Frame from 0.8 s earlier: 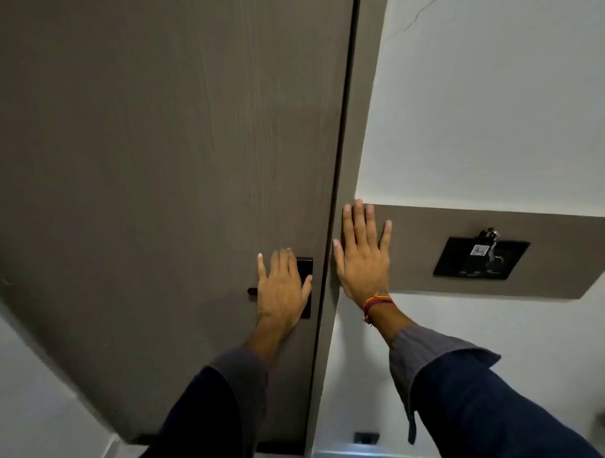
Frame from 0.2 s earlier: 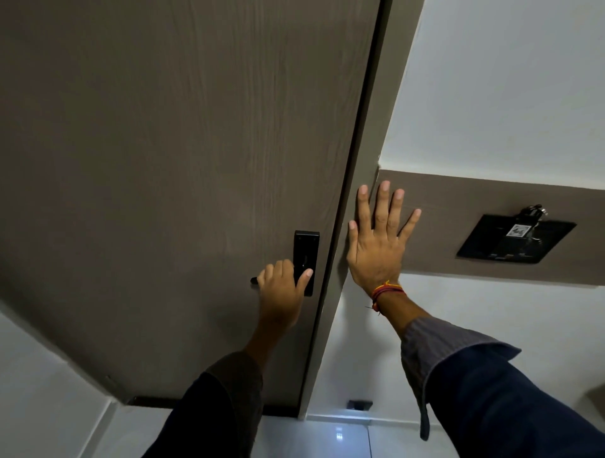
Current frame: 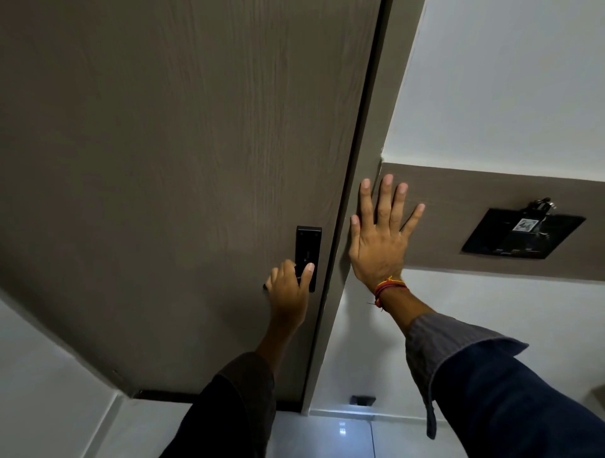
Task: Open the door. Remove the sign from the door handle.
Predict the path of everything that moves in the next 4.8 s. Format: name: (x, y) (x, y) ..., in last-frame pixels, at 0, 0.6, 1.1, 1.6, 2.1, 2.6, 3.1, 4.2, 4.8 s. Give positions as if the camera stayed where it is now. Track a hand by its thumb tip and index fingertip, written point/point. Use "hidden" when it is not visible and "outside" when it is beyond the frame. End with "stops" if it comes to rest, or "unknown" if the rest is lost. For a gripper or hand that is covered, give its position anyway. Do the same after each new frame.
brown wooden door with black lever handle: (199, 189) (183, 206) (171, 220) (170, 263) (137, 309) (94, 355) (32, 390) (124, 411) (124, 411)
left hand: (306, 267)/(300, 279) (311, 286)/(286, 283) (310, 316)/(275, 320) (296, 367)/(256, 363) (262, 442)/(219, 429) outside outside (325, 396)/(316, 407) (543, 372)/(537, 380)
right hand: (358, 212)/(377, 181) (359, 217)/(374, 182) (361, 228)/(382, 187) (359, 257)/(378, 212) (362, 258)/(378, 210) (272, 356)/(260, 293) (204, 407)/(204, 392) (322, 304)/(327, 322) (573, 389)/(564, 377)

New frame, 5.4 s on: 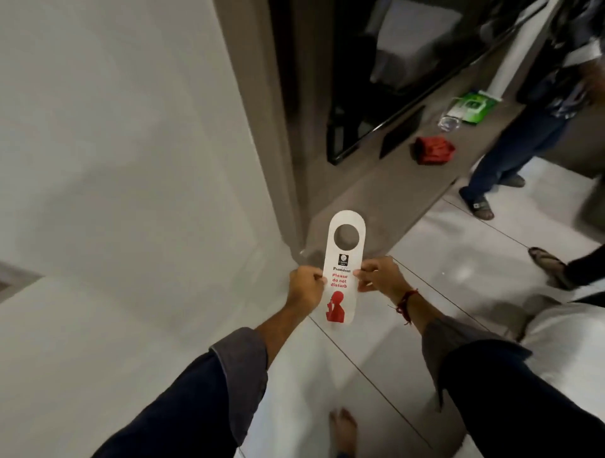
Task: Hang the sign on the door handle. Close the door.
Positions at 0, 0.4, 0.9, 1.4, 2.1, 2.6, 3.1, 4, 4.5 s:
white do-not-disturb hanger sign: (342, 267) (347, 237) (342, 236) (331, 246) hidden hidden hidden hidden hidden
left hand: (320, 282)/(324, 284) (334, 244)/(332, 248) (332, 244)/(328, 246) (228, 291)/(228, 278) outside unknown
right hand: (357, 276)/(357, 274) (363, 245)/(360, 243) (356, 240)/(356, 235) (265, 276)/(253, 263) outside unknown

